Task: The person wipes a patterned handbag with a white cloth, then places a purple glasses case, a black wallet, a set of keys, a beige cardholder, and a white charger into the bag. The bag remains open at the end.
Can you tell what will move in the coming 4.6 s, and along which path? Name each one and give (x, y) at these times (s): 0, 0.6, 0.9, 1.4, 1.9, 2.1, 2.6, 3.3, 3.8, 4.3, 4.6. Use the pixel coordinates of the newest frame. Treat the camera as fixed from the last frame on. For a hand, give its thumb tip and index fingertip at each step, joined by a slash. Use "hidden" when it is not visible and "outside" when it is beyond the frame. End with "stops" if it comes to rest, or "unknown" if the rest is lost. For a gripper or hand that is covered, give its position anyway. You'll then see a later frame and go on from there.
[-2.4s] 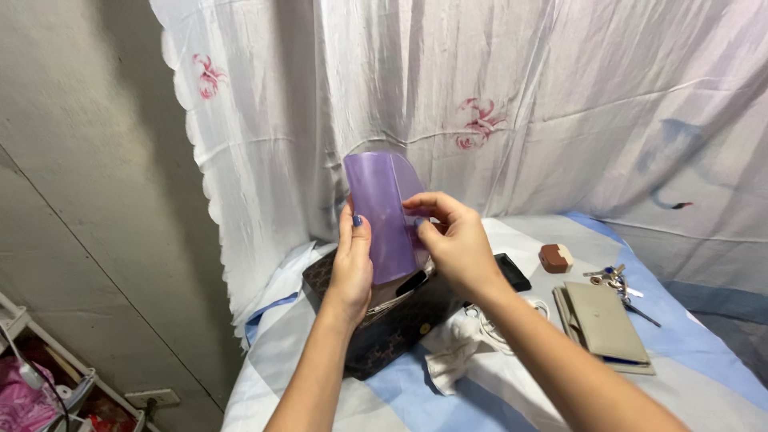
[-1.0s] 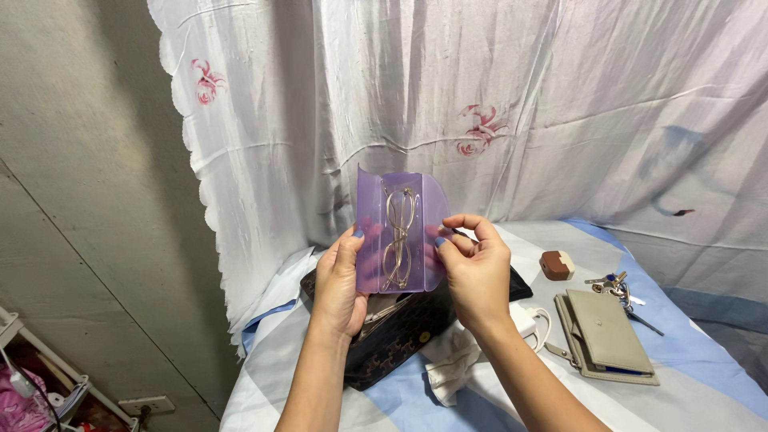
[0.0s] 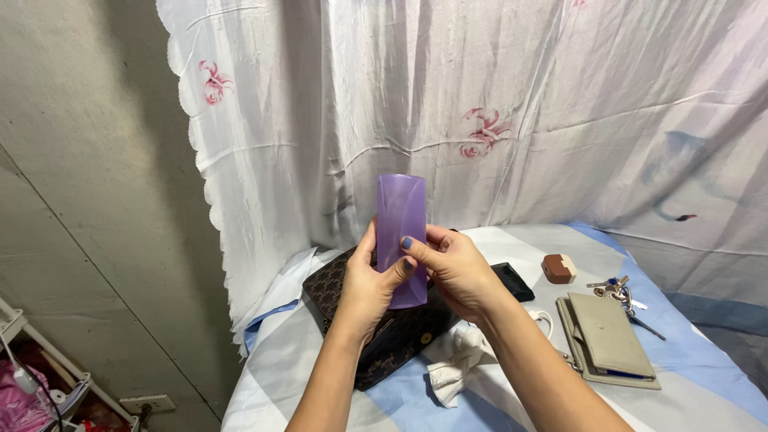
purple glasses case: (401, 238) (401, 237) (441, 199) (441, 218) (430, 258) (402, 292) (383, 299) hidden hidden hidden hidden
dark patterned handbag: (394, 334) (394, 334) (394, 334) (402, 330) (397, 317) (400, 327) (395, 330) (403, 311) (422, 292) (429, 283) (430, 286)
white charger with cable: (536, 324) (536, 324) (536, 324) (536, 324) (536, 324) (536, 324) (536, 324) (536, 324) (536, 324) (517, 319) (532, 348)
left hand: (417, 257)/(391, 208) (419, 259)/(395, 213) (372, 236)/(372, 221) (397, 296)/(394, 264) (384, 263)/(386, 241) (391, 262)/(392, 239) (394, 265)/(392, 245) (412, 284)/(409, 253) (401, 279)/(399, 271) (398, 266)/(393, 264) (398, 266)/(395, 261)
right hand: (407, 240)/(396, 232) (404, 239)/(394, 233) (429, 210)/(419, 208) (435, 241)/(429, 230) (429, 285)/(421, 266) (429, 296)/(402, 265) (406, 296)/(408, 298) (456, 272)/(451, 248) (601, 259)/(603, 249) (507, 346)/(510, 307) (522, 367)/(520, 336)

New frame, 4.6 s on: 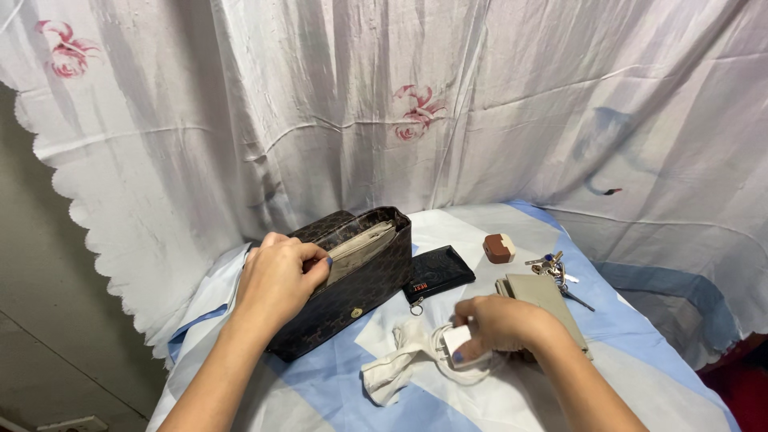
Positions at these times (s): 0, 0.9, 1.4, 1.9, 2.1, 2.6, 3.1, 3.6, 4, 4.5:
dark patterned handbag: (344, 288) (334, 297) (342, 304) (334, 307) (326, 311) (323, 303) (338, 302) (335, 305) (332, 308) (331, 315)
black wallet: (437, 272) (458, 284) (456, 263) (411, 240) (412, 275) (397, 328) (432, 312) (454, 320) (441, 314) (432, 319)
left hand: (324, 263)/(323, 258) (318, 282)/(329, 266) (323, 299)/(340, 282) (328, 293)/(327, 290) (323, 281)/(322, 280) (313, 282)/(314, 279) (342, 289)/(339, 281) (395, 282)/(399, 267) (391, 266)/(380, 269) (368, 286)/(384, 272)
right hand: (461, 357)/(460, 324) (468, 276)/(445, 266) (477, 234)/(445, 247) (425, 240)/(411, 223) (426, 258)/(413, 250) (424, 303)/(393, 295) (421, 245)/(410, 236) (420, 277)/(410, 263) (405, 270)/(398, 261) (406, 268)/(404, 261)

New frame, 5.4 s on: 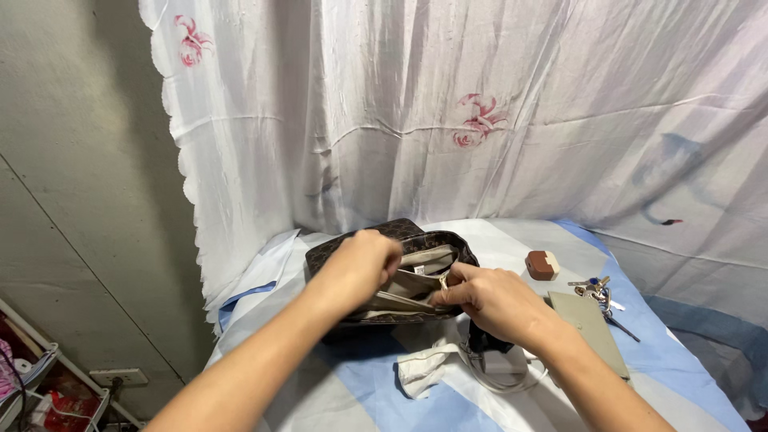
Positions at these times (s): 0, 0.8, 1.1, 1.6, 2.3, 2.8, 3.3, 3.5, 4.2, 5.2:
black wallet: (486, 336) (428, 216) (398, 271) (388, 264) (387, 276) hidden hidden hidden hidden hidden
left hand: (381, 273)/(382, 270) (382, 297)/(382, 267) (385, 296)/(368, 257) (369, 275)/(370, 263) (374, 293)/(376, 265) (357, 301)/(354, 280) (351, 290)/(352, 281) (351, 280)/(356, 268) (354, 286)/(352, 276) (361, 278)/(360, 265)
right hand: (465, 303)/(424, 296) (447, 156)/(443, 191) (381, 250)/(387, 248) (389, 242)/(367, 239) (412, 279)/(388, 276) (381, 294)/(395, 285) (406, 280)/(403, 281) (400, 270)/(389, 266) (396, 266)/(396, 269) (537, 238)/(519, 213)

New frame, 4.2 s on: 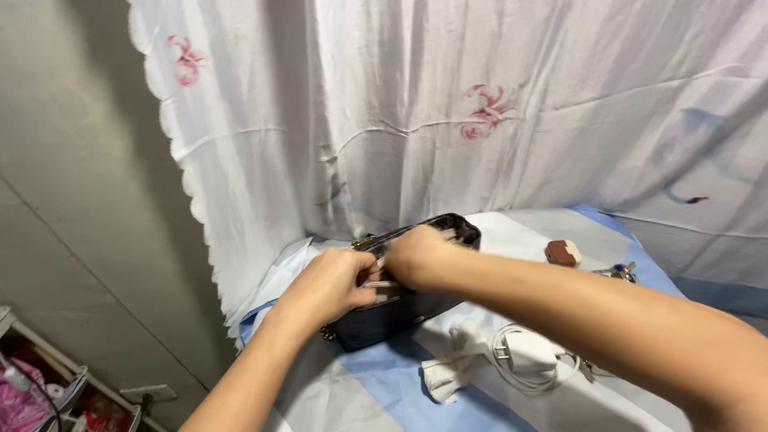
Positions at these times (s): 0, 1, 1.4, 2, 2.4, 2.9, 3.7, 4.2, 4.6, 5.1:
dark patterned handbag: (398, 302) (405, 290) (406, 293) (409, 290) (406, 293) (400, 304) (398, 305) (401, 294) (406, 291) (411, 291)
set of keys: (620, 272) (615, 272) (614, 272) (583, 222) (531, 202) (401, 242) hidden hidden hidden hidden
left hand: (370, 292)/(367, 281) (377, 284)/(374, 270) (383, 288)/(387, 270) (382, 280)/(384, 266) (379, 288)/(377, 271) (379, 286)/(373, 275) (376, 290)/(369, 281) (368, 275)/(363, 271) (437, 251)/(420, 243) (444, 241)/(426, 230)
right hand: (411, 267)/(411, 270) (555, 229)/(535, 205) (616, 276)/(634, 277) (598, 171)/(586, 188) (548, 133)/(543, 152) (405, 202)/(404, 204) (407, 275)/(386, 279) (457, 248)/(445, 237) (448, 248)/(454, 239) (458, 238)/(451, 236)

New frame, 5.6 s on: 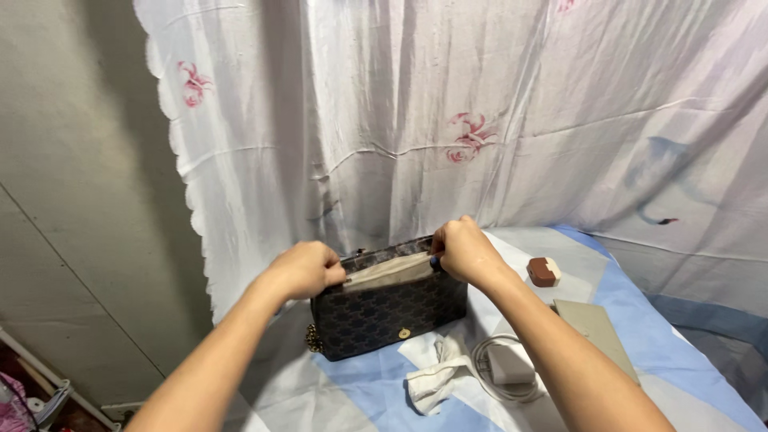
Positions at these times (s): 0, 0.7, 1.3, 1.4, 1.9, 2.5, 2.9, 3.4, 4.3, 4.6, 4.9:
dark patterned handbag: (389, 305) (400, 304) (395, 301) (393, 300) (393, 305) (392, 308) (388, 308) (380, 323) (370, 318) (369, 320) (380, 319)
beige cardholder: (595, 336) (595, 336) (595, 336) (563, 330) (551, 308) (537, 304) (550, 297) (430, 267) (373, 297) (372, 287) (391, 278)
left hand: (342, 272)/(339, 274) (386, 286)/(385, 268) (381, 280)/(371, 265) (382, 280)/(371, 265) (385, 281)/(374, 265) (386, 283)/(374, 265) (384, 283)/(373, 266) (391, 300)/(374, 249) (384, 273)/(376, 263) stops
right hand: (445, 253)/(436, 251) (441, 283)/(448, 287) (546, 336)/(552, 278) (573, 384)/(572, 307) (570, 360)/(575, 306) (559, 338)/(527, 304) (567, 308)/(582, 275) (480, 267)/(475, 234) (438, 305)/(421, 296) (432, 288)/(428, 288) (440, 307)/(413, 289)

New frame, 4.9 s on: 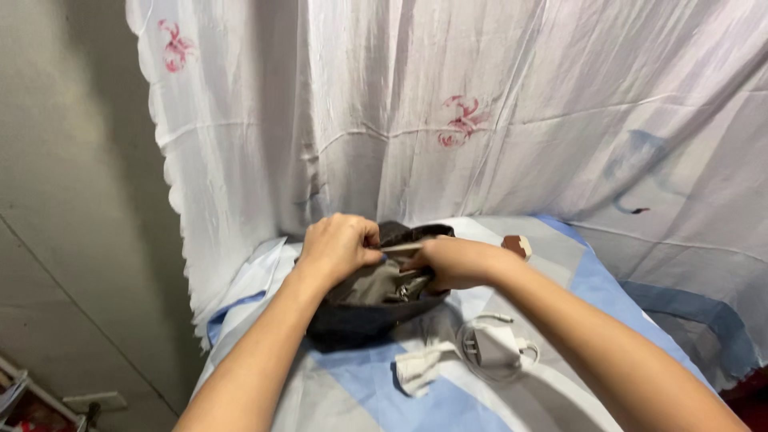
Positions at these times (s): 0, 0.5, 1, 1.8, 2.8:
dark patterned handbag: (382, 294) (402, 275) (408, 250) (408, 250) (376, 292)
white charger with cable: (494, 346) (494, 346) (515, 301) (486, 241) (362, 252)
left hand: (378, 256)/(373, 243) (386, 253)/(373, 229) (443, 271)/(440, 248) (468, 236)/(468, 219) (325, 265)/(309, 255)
right hand: (434, 286)/(406, 268) (504, 329)/(476, 284) (514, 321)/(503, 294) (540, 209)/(473, 215) (377, 274)/(336, 251)

